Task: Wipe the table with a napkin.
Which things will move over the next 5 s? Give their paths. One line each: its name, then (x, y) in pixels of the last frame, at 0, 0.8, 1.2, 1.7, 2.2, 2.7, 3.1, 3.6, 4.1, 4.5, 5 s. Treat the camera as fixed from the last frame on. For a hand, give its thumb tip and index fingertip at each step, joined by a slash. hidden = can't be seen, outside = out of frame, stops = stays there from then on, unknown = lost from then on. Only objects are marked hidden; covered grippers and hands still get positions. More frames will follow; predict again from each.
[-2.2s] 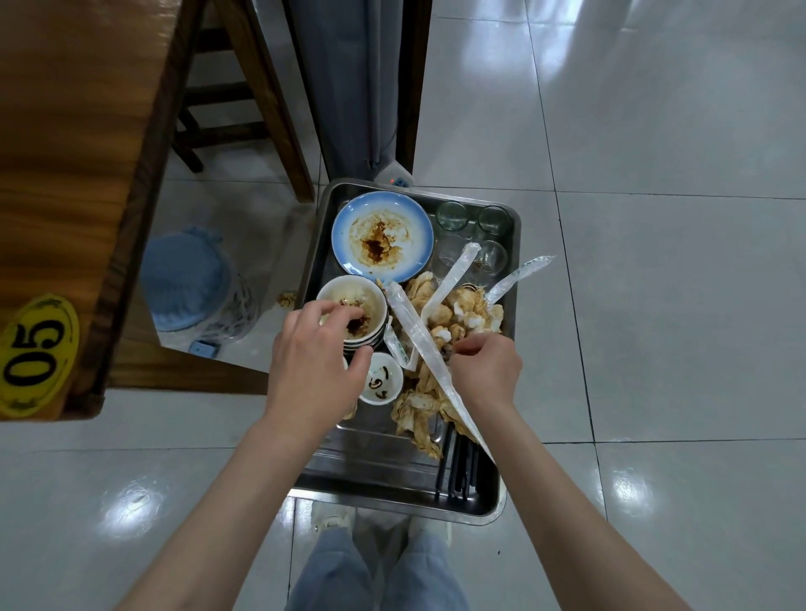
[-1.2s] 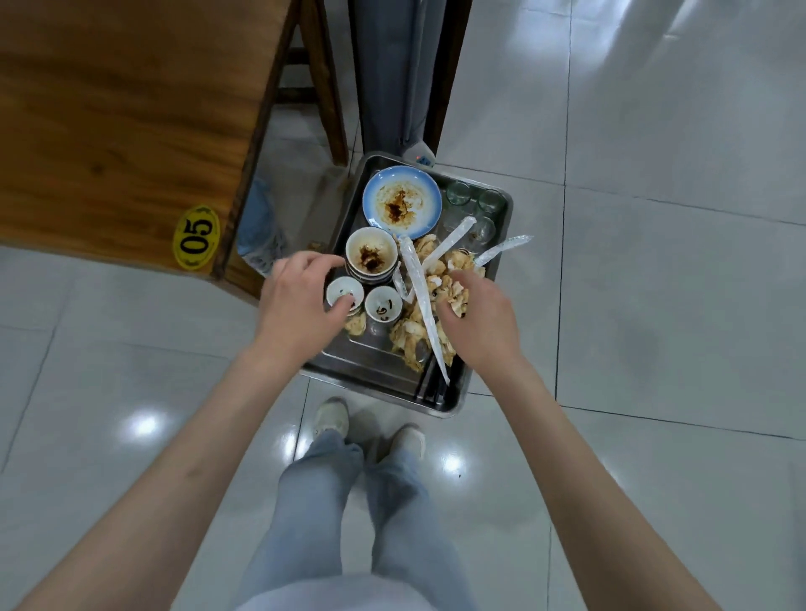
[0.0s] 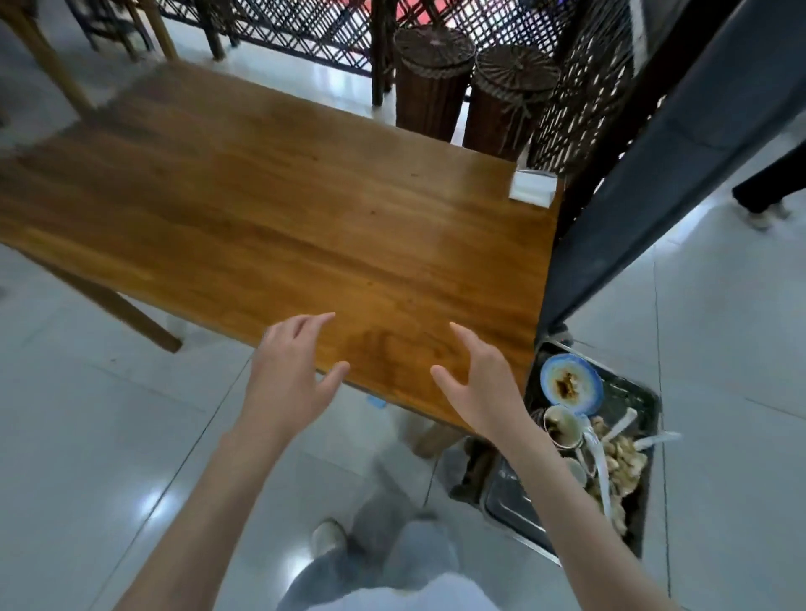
left hand: (347, 357)/(330, 308) (468, 204)/(470, 175) (487, 201)/(489, 167) (521, 202)/(523, 165) (521, 200)/(523, 166) (521, 199)/(523, 166) (524, 197)/(523, 167) (521, 196)/(520, 168) stops
right hand: (430, 361)/(451, 316) (499, 209)/(524, 191) (528, 212)/(549, 200) (539, 190)/(547, 179) (548, 184)/(549, 183) (544, 191)/(543, 194) (538, 199)/(539, 202) (538, 199)/(539, 202) (537, 203)/(538, 205) (547, 195)/(546, 197) (550, 185)/(550, 186)

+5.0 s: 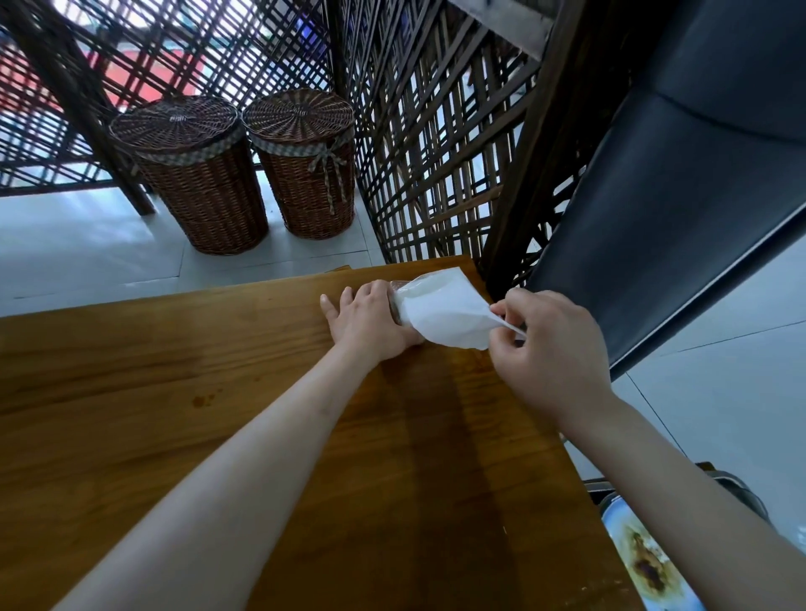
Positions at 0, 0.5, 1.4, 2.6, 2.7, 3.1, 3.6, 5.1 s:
white paper napkin: (451, 316) (462, 312) (439, 469) (405, 448) (404, 450) (397, 445) (395, 445) (254, 376)
clear plastic pack of white napkins: (428, 283) (435, 278) (439, 302) stops
left hand: (425, 327)/(387, 280) (428, 327)/(388, 282) (354, 541)/(281, 453) (301, 566)/(231, 477) (302, 565)/(234, 475) (312, 566)/(243, 476) (320, 537)/(263, 455) (90, 477)/(103, 421)
right hand: (500, 324)/(498, 325) (517, 319)/(514, 320) (499, 448)/(510, 466) (432, 421)/(447, 427) (438, 425)/(448, 437) (436, 420)/(439, 428) (424, 431)/(423, 397) (256, 378)/(265, 383)

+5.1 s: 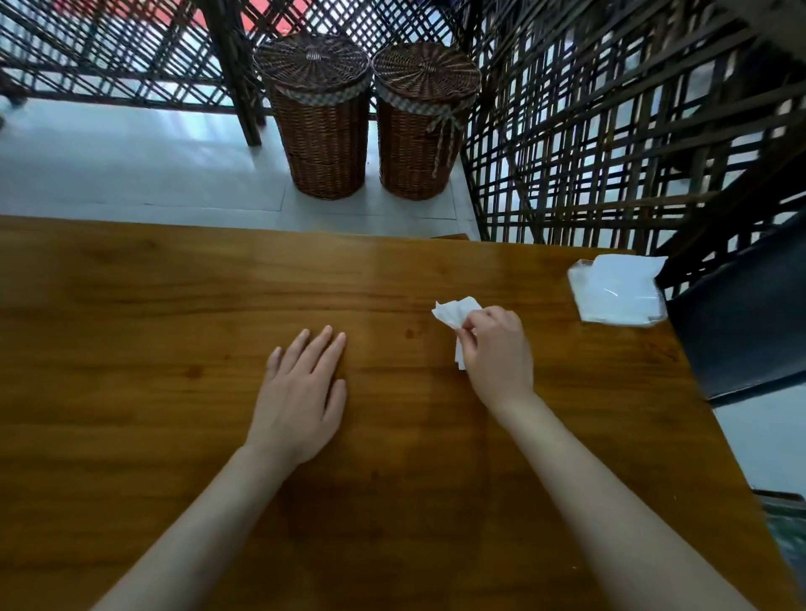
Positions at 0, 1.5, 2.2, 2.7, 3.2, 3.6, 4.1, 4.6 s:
white paper napkin: (458, 322) (411, 337) (404, 339) (471, 329) (436, 348) (393, 439) (399, 442) (365, 499)
left hand: (343, 374)/(338, 332) (341, 376)/(338, 336) (341, 376)/(339, 337) (342, 375)/(339, 335) (340, 371)/(338, 334) (308, 522)/(300, 459) (300, 556)/(297, 489) (295, 560)/(295, 487)
right hand: (462, 324)/(465, 330) (409, 326)/(413, 328) (415, 333)/(410, 335) (484, 323)/(478, 319) (455, 342)/(446, 334) (406, 431)/(400, 418) (415, 433)/(407, 424) (377, 491)/(367, 486)

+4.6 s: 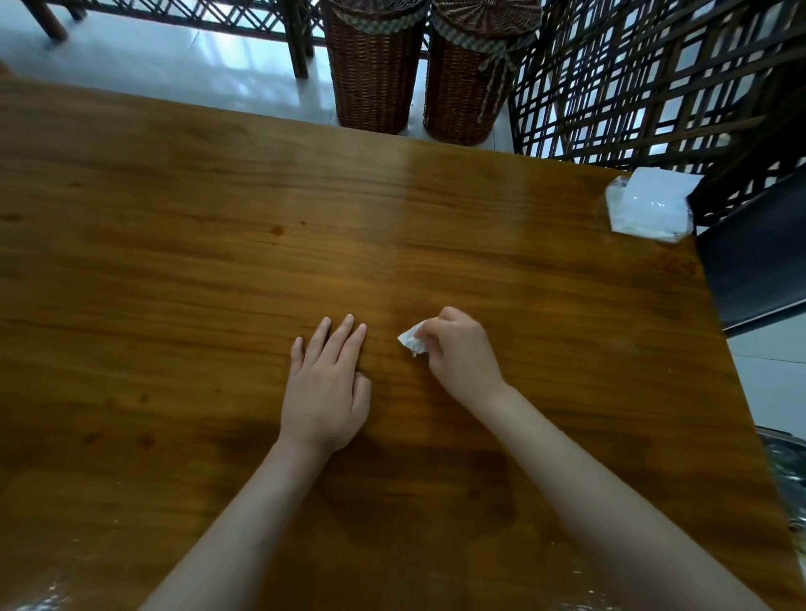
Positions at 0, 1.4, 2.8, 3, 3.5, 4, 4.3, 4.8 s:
white paper napkin: (414, 339) (480, 471) (518, 511) (543, 497) (650, 463) (618, 456) (623, 451) (577, 387)
left hand: (361, 366)/(358, 324) (429, 578)/(397, 503) (427, 572)/(397, 495) (429, 573)/(397, 495) (541, 550)/(515, 478) (559, 527)/(533, 463) (561, 528)/(534, 464) (521, 525)/(483, 456)
right hand: (425, 333)/(416, 331) (493, 470)/(482, 455) (522, 521)/(514, 505) (555, 506)/(543, 493) (660, 466)/(636, 462) (628, 462)/(607, 455) (639, 459)/(619, 455) (589, 386)/(573, 374)

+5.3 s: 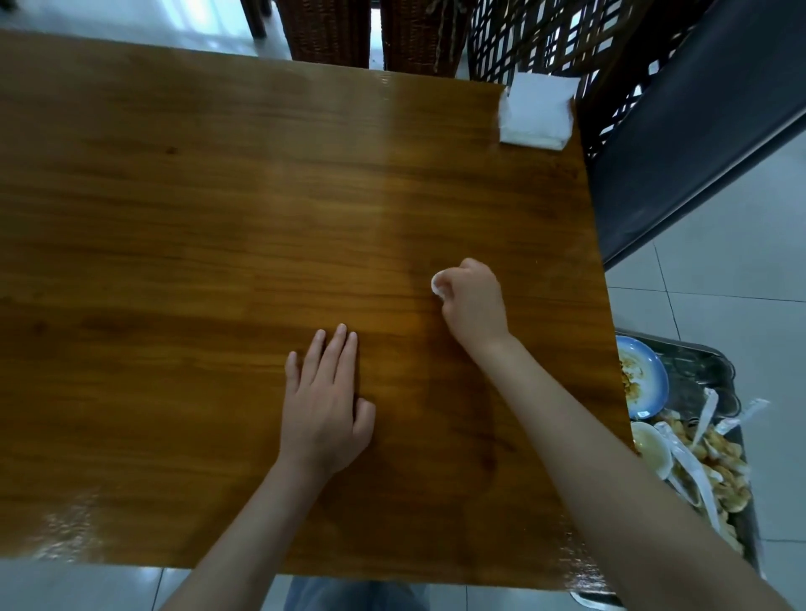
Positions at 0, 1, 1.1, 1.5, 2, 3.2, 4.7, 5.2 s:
white paper napkin: (438, 283) (484, 453) (487, 465) (532, 455) (473, 452) (280, 380) (17, 293) (45, 317)
left hand: (361, 391)/(350, 337) (423, 469)/(416, 413) (424, 469)/(416, 412) (423, 470)/(416, 410) (400, 462)/(392, 404) (84, 426)/(91, 376) outside outside
right hand: (452, 281)/(438, 277) (492, 469)/(475, 466) (496, 482)/(479, 482) (529, 467)/(515, 462) (475, 453)/(467, 445) (284, 385)/(268, 383) (26, 306)/(14, 302) (71, 349)/(41, 343)

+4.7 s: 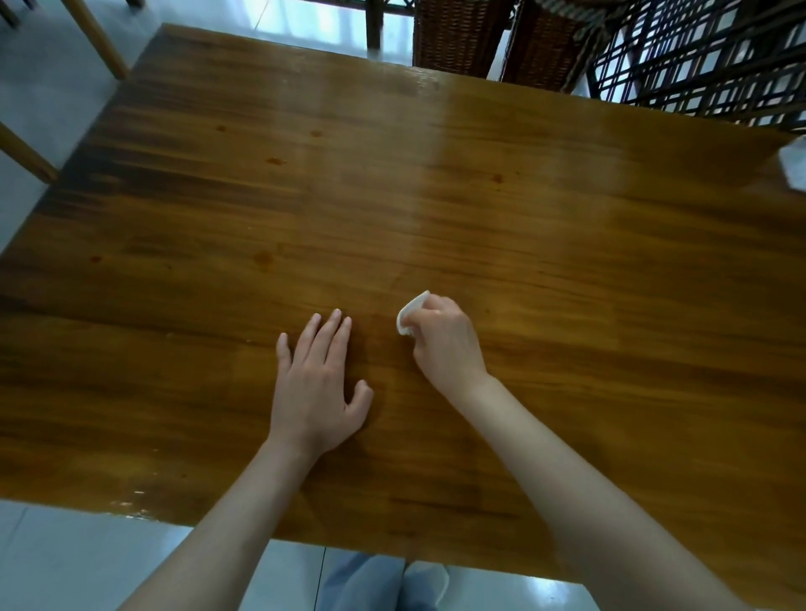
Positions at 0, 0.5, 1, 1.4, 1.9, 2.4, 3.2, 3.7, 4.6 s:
white paper napkin: (411, 312) (440, 337) (501, 293) (469, 277) (413, 254) (373, 309) (331, 385) (285, 363) (296, 282)
left hand: (366, 374)/(348, 320) (365, 375)/(347, 320) (364, 373)/(347, 320) (357, 360)/(344, 311) (333, 394)/(313, 338) (332, 415)/(303, 346) (253, 453)/(230, 378) (63, 416)/(46, 358) (175, 293)/(176, 237)
right hand: (422, 325)/(405, 320) (465, 369)/(443, 362) (517, 300)/(499, 290) (479, 285)/(461, 282) (425, 263)/(405, 260) (380, 319)/(364, 316) (339, 393)/(323, 391) (284, 376)/(274, 370) (295, 291)/(291, 284)

